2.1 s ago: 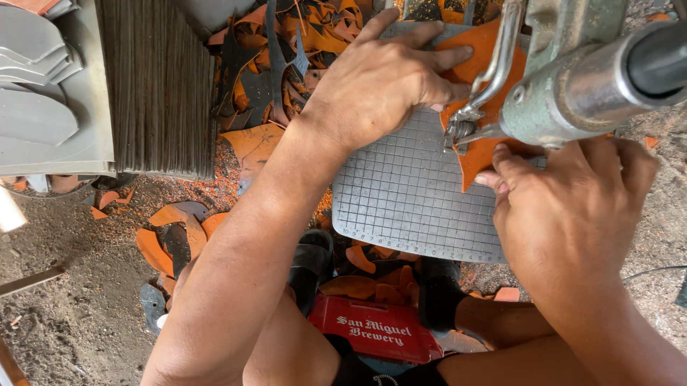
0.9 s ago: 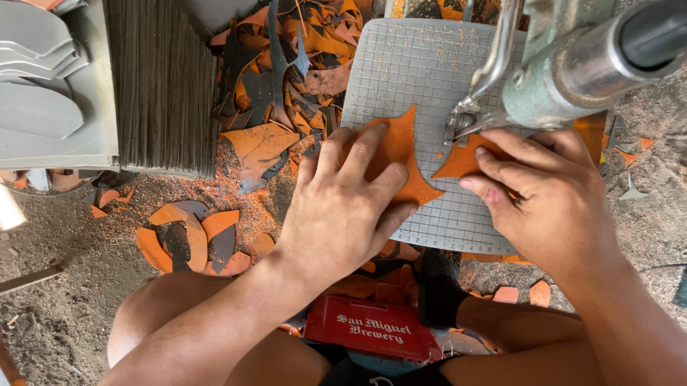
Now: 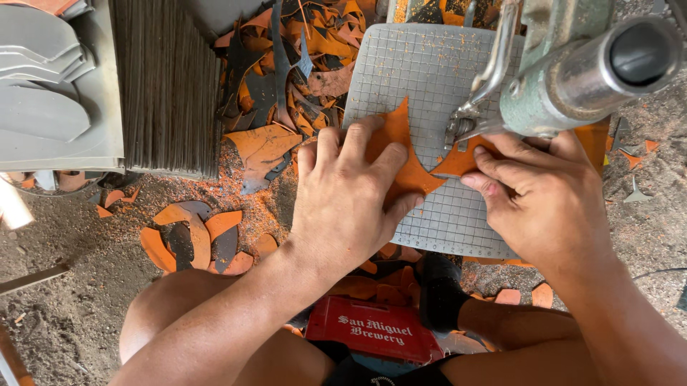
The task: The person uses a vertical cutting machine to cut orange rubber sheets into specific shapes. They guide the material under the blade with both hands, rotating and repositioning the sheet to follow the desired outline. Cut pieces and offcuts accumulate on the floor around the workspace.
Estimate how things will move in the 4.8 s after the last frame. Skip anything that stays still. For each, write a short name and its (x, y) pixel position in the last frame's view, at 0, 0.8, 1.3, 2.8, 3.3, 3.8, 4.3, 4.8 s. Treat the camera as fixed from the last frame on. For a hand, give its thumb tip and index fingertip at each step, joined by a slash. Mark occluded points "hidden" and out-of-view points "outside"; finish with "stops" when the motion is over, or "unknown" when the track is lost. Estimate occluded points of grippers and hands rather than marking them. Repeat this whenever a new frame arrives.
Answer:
orange rubber sheet: (397, 155) (400, 144) (400, 130) (387, 187) (417, 137) (425, 118) (421, 118) (416, 125)
small orange rubber piece: (466, 159) (462, 151) (474, 138) (442, 279) hidden hidden hidden hidden
left hand: (416, 203)/(400, 153) (421, 191)/(402, 142) (421, 178)/(403, 129) (355, 240)/(392, 198) (379, 194)/(413, 154) (385, 168)/(419, 134) (389, 176)/(411, 136) (397, 186)/(408, 138)
right hand: (479, 183)/(477, 154) (472, 160)/(480, 138) (474, 148)/(481, 127) (455, 306)/(443, 270) (466, 174)/(470, 158) (470, 163)/(476, 148) (472, 159)/(478, 145) (473, 151)/(483, 146)

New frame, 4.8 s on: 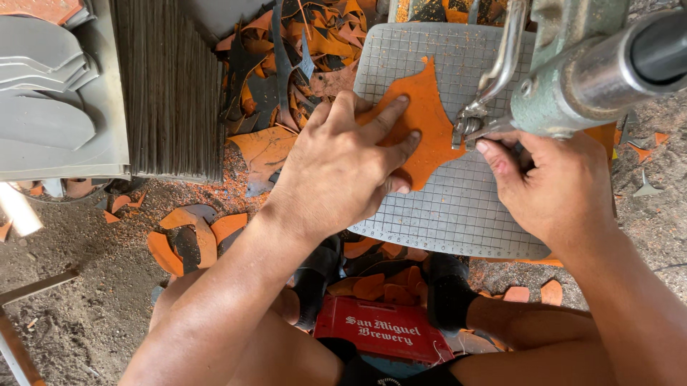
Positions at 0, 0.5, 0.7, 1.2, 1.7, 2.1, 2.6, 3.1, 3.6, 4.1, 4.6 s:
orange rubber sheet: (421, 124) (415, 129) (412, 133) (409, 141) (415, 135) (447, 187) (454, 187) (452, 184) (462, 180) (465, 170) (466, 160)
left hand: (403, 187)/(413, 138) (412, 197)/(410, 147) (420, 199)/(412, 152) (437, 201)/(416, 153) (449, 188)/(424, 142) (399, 231)/(410, 185) (418, 233)/(416, 188) (409, 222)/(409, 189) (410, 230)/(420, 181) (412, 218)/(422, 174) (413, 205)/(425, 164)
right hand: (480, 149)/(490, 143) (480, 150)/(482, 135) (481, 154)/(479, 132) (480, 153)/(482, 139) (482, 150)/(485, 136) (485, 221)/(474, 191) (447, 251)/(486, 189) (443, 243)/(482, 185) (450, 239)/(488, 177) (457, 232)/(490, 168) (462, 226)/(489, 164)

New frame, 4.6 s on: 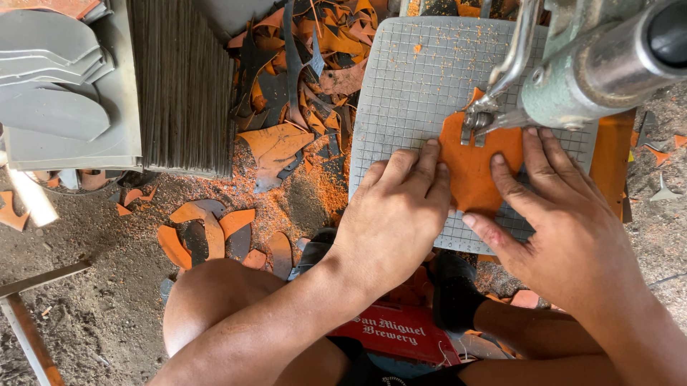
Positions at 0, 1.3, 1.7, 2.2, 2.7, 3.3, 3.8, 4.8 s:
orange rubber sheet: (479, 159) (480, 141) (480, 132) (475, 122) (468, 113) (459, 105) (455, 103) (449, 101)
left hand: (423, 203)/(436, 162) (454, 184)/(443, 146) (458, 177)/(445, 139) (465, 171)/(446, 132) (454, 171)/(442, 130) (447, 162)/(435, 128) (410, 152)/(427, 130) (431, 151)/(412, 143)
right hand: (473, 226)/(502, 163) (490, 197)/(514, 144) (491, 190)/(512, 142) (495, 180)/(510, 139) (503, 162)/(508, 134) (508, 145)/(516, 130) (512, 142)/(527, 124) (528, 92)/(535, 84)

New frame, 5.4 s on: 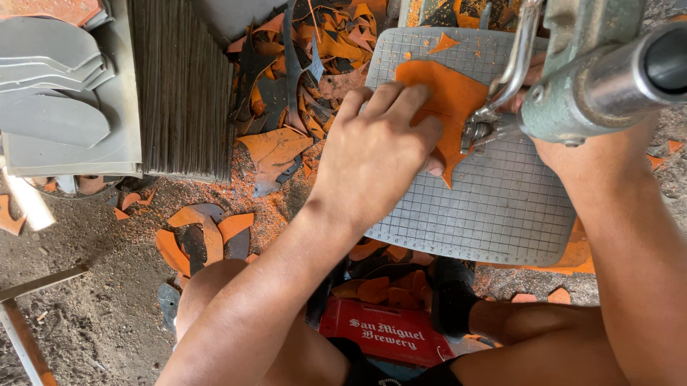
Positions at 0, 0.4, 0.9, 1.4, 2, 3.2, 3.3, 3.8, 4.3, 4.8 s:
orange rubber sheet: (445, 107) (449, 117) (441, 140) (437, 142) (431, 132) (428, 115) (428, 113) (425, 95) (393, 117) (470, 91)
curved orange rubber piece: hidden hidden hidden hidden hidden hidden hidden hidden (427, 166) (606, 149)
left hand: (434, 166)/(425, 134) (438, 176)/(454, 100) (441, 192)/(436, 127) (444, 191)/(431, 137) (443, 182)/(441, 136) (445, 160)/(437, 114) (447, 159)/(436, 113) (447, 144)/(427, 92) (394, 144)/(375, 81) (415, 123)/(472, 82)
right hand: (518, 93)/(527, 86) (510, 92)/(527, 81) (482, 199)/(483, 178) (485, 192)/(490, 176) (483, 180)/(493, 161) (494, 159)/(504, 151) (492, 156)/(503, 151) (511, 137)/(525, 132) (415, 261)/(433, 202) (574, 136)/(578, 124)

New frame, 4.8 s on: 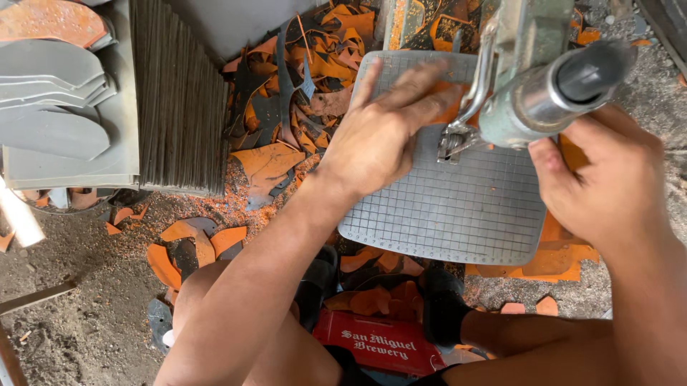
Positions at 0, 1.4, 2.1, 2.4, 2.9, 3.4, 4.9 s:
orange rubber sheet: (449, 103) (476, 163) (479, 158) (479, 157) (479, 151) (477, 159) (487, 183)
left hand: (401, 132)/(450, 95) (434, 180)/(432, 170) (436, 170)/(431, 162) (439, 161)/(427, 144) (442, 150)/(420, 132) (442, 140)/(418, 113) (431, 181)/(426, 171)
right hand: (543, 142)/(546, 131) (500, 182)/(495, 169) (504, 173)/(506, 170) (484, 183)/(506, 158) (483, 169)/(503, 164) (474, 179)/(504, 148) (515, 238)/(512, 196)

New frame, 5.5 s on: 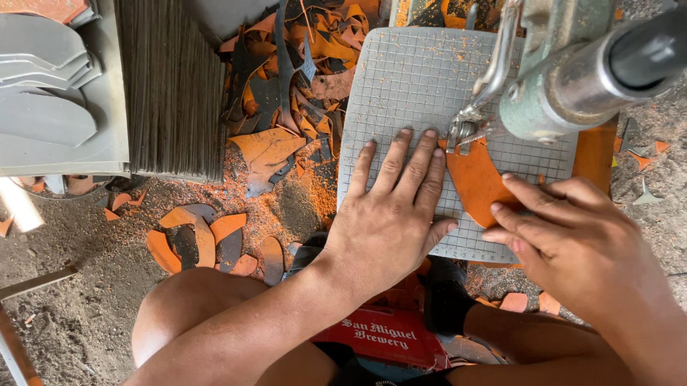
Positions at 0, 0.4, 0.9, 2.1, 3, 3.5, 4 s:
orange rubber sheet: (480, 184) (467, 181) (477, 177) (481, 161) (482, 145) (487, 137) (487, 131)
left hand: (452, 225)/(436, 152) (453, 225)/(436, 155) (440, 202)/(438, 153) (432, 166)/(442, 127) (430, 140)/(455, 102) (438, 132)/(462, 94) (446, 114)/(481, 78)
right hand: (506, 243)/(502, 211) (507, 222)/(494, 199) (523, 208)/(504, 192) (517, 184)/(507, 173) (499, 177)/(505, 155) (490, 174)/(506, 145) (482, 170)/(501, 143)

